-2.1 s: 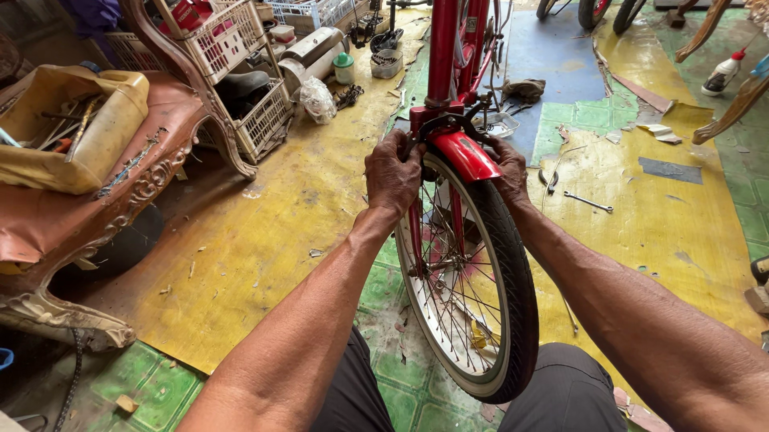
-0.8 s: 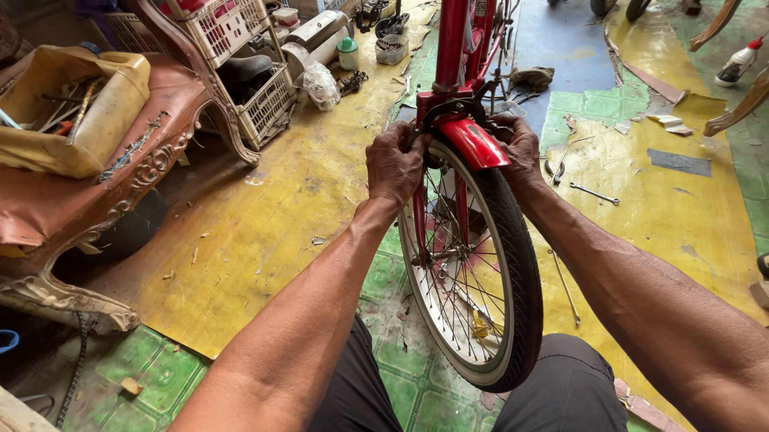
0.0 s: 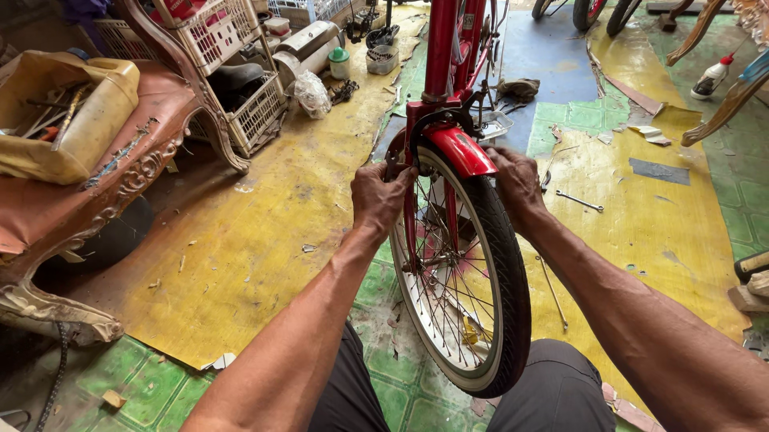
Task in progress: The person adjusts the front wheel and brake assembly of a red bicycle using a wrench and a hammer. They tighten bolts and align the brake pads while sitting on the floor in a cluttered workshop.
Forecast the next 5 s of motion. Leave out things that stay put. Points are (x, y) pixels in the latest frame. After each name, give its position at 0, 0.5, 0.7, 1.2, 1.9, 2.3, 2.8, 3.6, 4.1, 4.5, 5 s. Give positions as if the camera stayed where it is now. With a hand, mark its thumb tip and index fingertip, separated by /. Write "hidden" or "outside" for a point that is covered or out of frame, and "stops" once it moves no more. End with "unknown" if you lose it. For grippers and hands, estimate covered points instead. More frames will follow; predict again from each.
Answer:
red bicycle: (449, 162) (449, 163) (446, 164) (443, 165) (438, 164) (434, 165) (432, 164) (432, 166) (432, 165) (431, 164) (425, 165)
left hand: (416, 173)/(408, 166) (430, 175)/(425, 176) (426, 177)/(423, 174) (417, 173)/(410, 178) (396, 171)/(398, 176) (376, 178)/(403, 191) (393, 173)/(397, 168) (403, 178)/(400, 166) (407, 178)/(400, 166) (414, 172)/(407, 160) (400, 169)/(401, 169)
right hand: (493, 152)/(479, 153) (492, 151)/(473, 168) (488, 153)/(466, 162) (479, 155)/(471, 173) (481, 156)/(469, 155) (409, 230)/(407, 215) (407, 222)/(397, 231) (402, 207)/(400, 222) (413, 204)/(407, 207) (430, 217)/(440, 218) (413, 194)/(423, 191)

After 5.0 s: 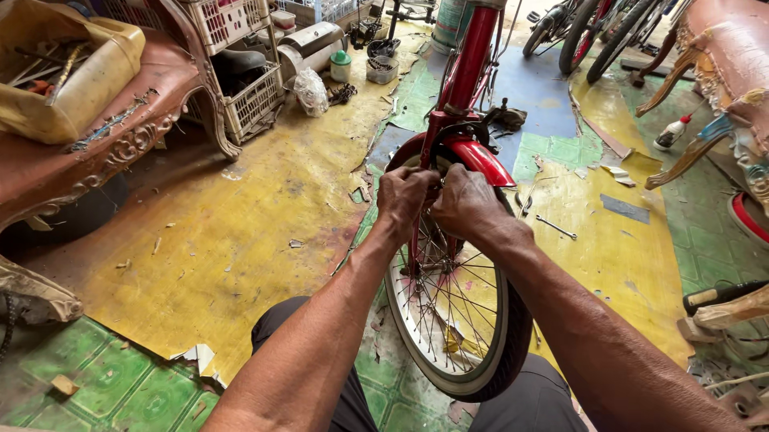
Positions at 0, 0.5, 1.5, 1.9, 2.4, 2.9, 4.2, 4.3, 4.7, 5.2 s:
dark open-end wrench: hidden hidden (449, 192) (455, 187) (457, 186) (484, 262) (534, 225) stops
left hand: (432, 172)/(430, 172) (446, 164)/(439, 160) (431, 156)/(438, 154) (429, 178)/(426, 171) (432, 174)/(428, 170) (445, 181)/(435, 160) (451, 181)/(443, 167) (450, 180)/(442, 167) (454, 188)/(446, 170) (452, 188)/(442, 168)
right hand: (443, 196)/(452, 195) (440, 194)/(441, 209) (437, 199)/(431, 210) (440, 178)/(440, 188) (438, 176)/(436, 182) (460, 258)/(456, 259) (507, 227)/(518, 216) stops

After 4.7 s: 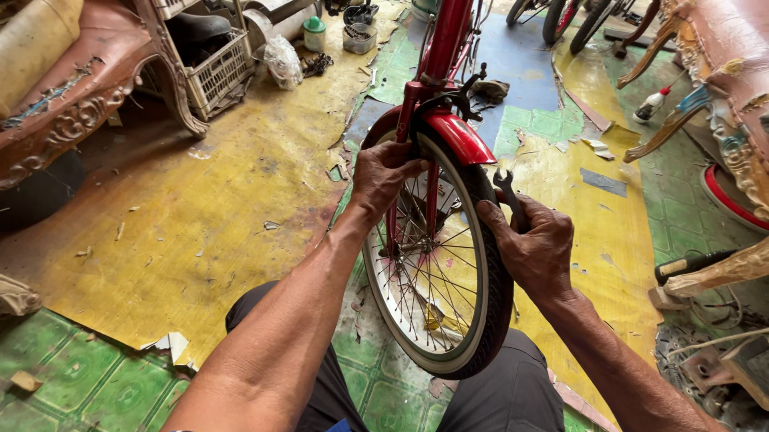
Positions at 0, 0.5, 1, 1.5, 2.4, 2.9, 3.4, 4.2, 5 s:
dark open-end wrench: (513, 204) (512, 202) (510, 201) (507, 204) (444, 137) (414, 134) (402, 130) (408, 134) (406, 159)
left hand: (428, 165)/(420, 146) (426, 165)/(416, 144) (427, 163)/(418, 142) (427, 164)/(416, 145) (409, 161)/(406, 140) (403, 159)/(400, 138) (403, 158)/(398, 138) (405, 159)/(401, 139) (408, 156)/(405, 142)
right hand: (483, 206)/(496, 194) (481, 205)/(494, 192) (481, 204)/(492, 192) (477, 205)/(488, 200) (458, 138)/(472, 147) (414, 137)/(420, 134) (409, 121)/(431, 125) (414, 131)/(434, 138) (415, 156)/(424, 181)

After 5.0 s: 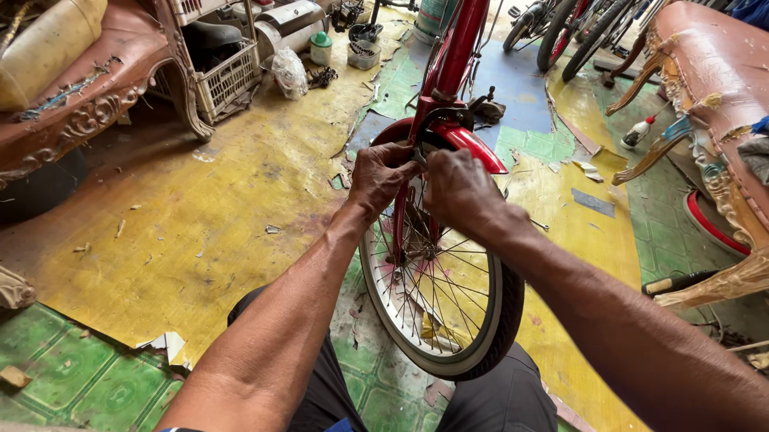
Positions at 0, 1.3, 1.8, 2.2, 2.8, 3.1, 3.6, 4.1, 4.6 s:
dark open-end wrench: (424, 164) (429, 137) (428, 137) (429, 142) (432, 143) (430, 141) (423, 140) (423, 139) (436, 149)
right hand: (433, 162)/(439, 186) (441, 127)/(445, 130) (439, 129)/(440, 129) (440, 134)/(448, 145) (438, 142)/(442, 146) (444, 131)/(444, 132) (435, 129)/(435, 131) (441, 126)/(448, 129) (446, 139)/(452, 154)

